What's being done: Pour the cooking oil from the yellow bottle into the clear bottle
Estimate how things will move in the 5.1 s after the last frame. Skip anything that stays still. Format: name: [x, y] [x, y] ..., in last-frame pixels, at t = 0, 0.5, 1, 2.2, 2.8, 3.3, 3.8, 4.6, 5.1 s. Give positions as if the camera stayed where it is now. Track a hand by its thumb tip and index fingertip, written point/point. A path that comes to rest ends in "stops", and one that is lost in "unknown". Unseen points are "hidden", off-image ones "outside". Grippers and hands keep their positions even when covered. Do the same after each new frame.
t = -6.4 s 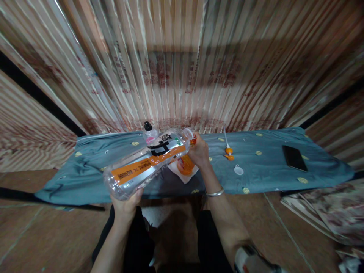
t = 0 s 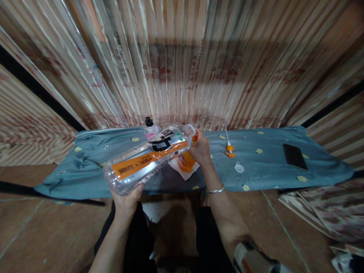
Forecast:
left hand: [143, 180]/[132, 167] [140, 180]/[132, 168] [142, 180]/[132, 171] [141, 180]/[131, 174] [141, 179]/[131, 168] [143, 179]/[132, 168] [139, 180]/[130, 178] [139, 182]/[128, 178] [144, 179]/[129, 176]
right hand: [180, 135]/[186, 134] [180, 135]/[187, 134] [180, 136]/[187, 134] [180, 136]/[187, 135] [180, 135]/[186, 134] [179, 135]/[186, 134] [180, 137]/[186, 136] [181, 143]/[186, 133] [182, 144]/[186, 133]

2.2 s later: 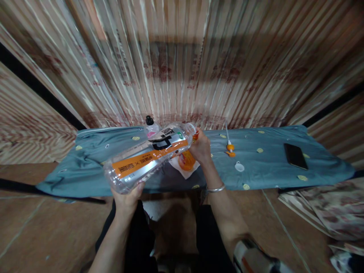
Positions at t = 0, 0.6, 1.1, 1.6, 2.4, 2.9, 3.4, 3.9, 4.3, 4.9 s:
left hand: [141, 178]/[132, 173] [142, 177]/[132, 166] [143, 178]/[133, 167] [140, 179]/[131, 177] [140, 180]/[128, 176] [144, 177]/[129, 174] [141, 177]/[126, 165] [144, 176]/[128, 162] stops
right hand: [181, 135]/[187, 133] [181, 134]/[187, 133] [180, 134]/[187, 133] [180, 136]/[187, 135] [181, 142]/[187, 131] stops

